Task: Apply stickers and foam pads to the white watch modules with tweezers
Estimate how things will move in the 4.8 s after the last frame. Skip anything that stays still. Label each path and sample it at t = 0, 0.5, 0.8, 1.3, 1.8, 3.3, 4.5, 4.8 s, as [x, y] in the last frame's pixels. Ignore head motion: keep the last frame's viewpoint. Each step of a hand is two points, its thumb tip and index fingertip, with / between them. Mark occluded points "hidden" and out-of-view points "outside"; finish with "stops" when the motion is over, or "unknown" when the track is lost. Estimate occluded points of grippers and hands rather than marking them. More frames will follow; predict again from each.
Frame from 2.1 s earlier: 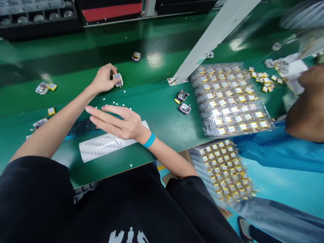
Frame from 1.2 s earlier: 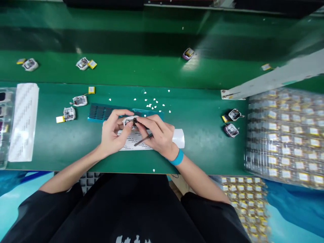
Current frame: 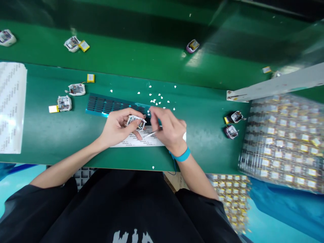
white watch module with yellow battery: [136, 122] [135, 119] [134, 120] [137, 122] hidden [142, 135] [147, 131] [147, 131]
metal tweezers: [152, 134] [150, 134] [144, 138] [165, 134] [198, 128] [191, 136] [176, 135] [176, 135]
left hand: [146, 122]/[144, 119] [142, 118]/[136, 113] [140, 120]/[136, 116] [139, 120]/[135, 122] [149, 138]/[154, 134] [149, 133]/[153, 131] [147, 139]/[155, 125] [146, 140]/[156, 126]
right hand: [155, 113]/[149, 107] [152, 117]/[140, 113] [147, 123]/[135, 117] [144, 119]/[138, 118] [192, 110]/[160, 116] [182, 132]/[172, 134] [162, 129]/[155, 131] [161, 129]/[154, 131]

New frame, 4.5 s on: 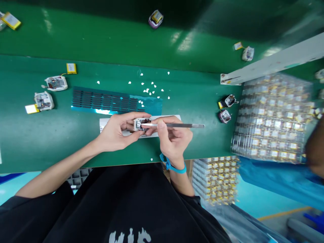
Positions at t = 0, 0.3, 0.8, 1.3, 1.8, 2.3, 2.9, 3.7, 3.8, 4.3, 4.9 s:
white watch module with yellow battery: [142, 124] [142, 125] [141, 124] [129, 108] [132, 109] [132, 109] [141, 124] [137, 126] [132, 132] [113, 92] [111, 96]
metal tweezers: [173, 125] [172, 125] [179, 132] [171, 114] [172, 114] [172, 117] [170, 112] [179, 97] [178, 97] hidden hidden
blue sheet of black foam pads: [117, 102] [117, 102] [117, 102] [117, 102] [117, 102] [117, 102] [125, 107] stops
left hand: [143, 133]/[150, 117] [142, 133]/[151, 117] [139, 122]/[149, 113] [127, 105]/[133, 105] [130, 107]/[133, 106] [130, 107]/[133, 105] [139, 120]/[144, 119] [141, 122]/[143, 123] [130, 112]/[137, 111] [114, 91]/[109, 93] [120, 104]/[108, 108]
right hand: [158, 120]/[151, 124] [156, 121]/[150, 124] [160, 124]/[153, 121] [157, 113]/[150, 111] [160, 111]/[153, 109] [158, 117]/[150, 115] [158, 113]/[150, 112] [165, 92]/[154, 83] [165, 91]/[155, 80] [143, 116]/[131, 110] [136, 120]/[123, 118]

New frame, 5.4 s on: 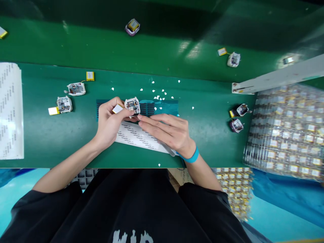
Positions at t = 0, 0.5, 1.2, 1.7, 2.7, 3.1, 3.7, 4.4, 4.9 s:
white watch module with yellow battery: [132, 106] [137, 103] [98, 72] stops
white watch module with yellow battery: [233, 60] [233, 60] [233, 60] [233, 60] [233, 60] [233, 60] [216, 51] [145, 140] [141, 130]
metal tweezers: hidden [165, 135] hidden hidden hidden hidden hidden [153, 150] [151, 147]
white sticker backing sheet: [146, 138] [146, 138] [146, 138] [150, 143] [154, 143] [149, 145] [158, 136] [152, 133] [152, 133]
left hand: [135, 111]/[124, 114] [140, 107]/[132, 107] [118, 91]/[119, 91] [141, 141]/[152, 123] [150, 129]/[152, 120] [135, 106]/[135, 100] [145, 139]/[147, 142] [144, 130]/[153, 122] [140, 126]/[150, 121]
right hand: [148, 127]/[137, 125] [151, 124]/[141, 120] [156, 116]/[145, 112] [167, 110]/[155, 103] [170, 105]/[157, 100] [166, 115]/[155, 111] [208, 58]/[214, 62] [141, 145]/[142, 129] [146, 134]/[141, 126]

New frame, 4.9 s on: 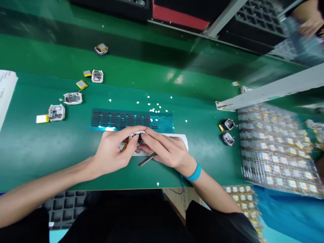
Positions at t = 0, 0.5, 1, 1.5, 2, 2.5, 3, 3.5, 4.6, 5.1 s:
white watch module with yellow battery: [138, 138] [136, 135] [136, 133] [137, 138] [136, 138] [138, 135] [137, 138] [143, 139] [149, 153] [142, 142]
metal tweezers: [148, 159] [161, 152] [164, 141] [167, 144] [160, 147] [154, 149] [144, 154] [165, 134] [182, 144] [190, 132]
left hand: [137, 135]/[148, 130] [140, 133]/[141, 130] [136, 131]/[144, 127] [141, 137]/[146, 136] [139, 135]/[144, 134] [139, 137]/[139, 131] [137, 138]/[135, 138] [143, 141]/[143, 138] [143, 149]/[150, 150] [146, 141]/[152, 137]
right hand: [142, 145]/[137, 135] [146, 139]/[143, 132] [149, 134]/[146, 134] [152, 134]/[146, 134] [175, 118]/[165, 108] [156, 136]/[144, 126] [151, 143]/[138, 129] [143, 138]/[143, 140] [176, 140]/[168, 145] [178, 125]/[167, 131]

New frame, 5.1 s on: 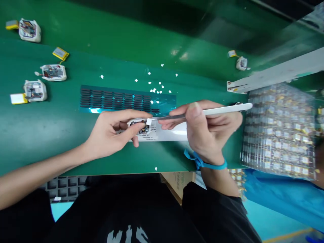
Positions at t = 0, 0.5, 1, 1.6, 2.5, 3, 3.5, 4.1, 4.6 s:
white watch module with yellow battery: [140, 126] [145, 128] [145, 126] [153, 130] [159, 132] [144, 99] [135, 103] stops
metal tweezers: [202, 113] [181, 117] [180, 117] [192, 103] [208, 103] [194, 142] [166, 151] [164, 150] [171, 145]
left hand: [144, 126]/[152, 120] [148, 141]/[162, 123] [148, 140]/[161, 125] [138, 129]/[147, 131] [144, 134]/[152, 131] [135, 101]/[132, 107] [138, 110]/[122, 116] [139, 112]/[124, 116] [139, 113]/[128, 114]
right hand: [187, 103]/[171, 112] [167, 113]/[157, 122] [163, 115]/[152, 123] [176, 105]/[168, 108] [181, 101]/[174, 97] [168, 130]/[161, 128] [148, 140]/[142, 141] [145, 141]/[138, 139] [149, 134]/[143, 132]

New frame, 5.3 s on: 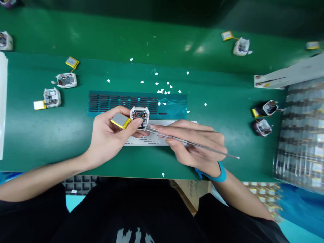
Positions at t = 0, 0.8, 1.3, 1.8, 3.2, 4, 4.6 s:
white watch module with yellow battery: [140, 118] [55, 9] stops
white watch module with yellow battery: [66, 80] [66, 80] [47, 75] hidden [143, 141] [145, 139] [142, 136]
metal tweezers: [192, 143] [189, 152] [180, 158] [181, 158] [169, 150] [163, 148] [148, 152]
left hand: [148, 120]/[135, 121] [81, 40]/[69, 17] [59, 76]/[61, 71] unknown
right hand: [164, 136]/[153, 131] [165, 137]/[159, 135] [162, 140]/[154, 138] [163, 141]/[159, 135] [161, 132]/[153, 131] [165, 133]/[152, 128] [161, 140]/[145, 126]

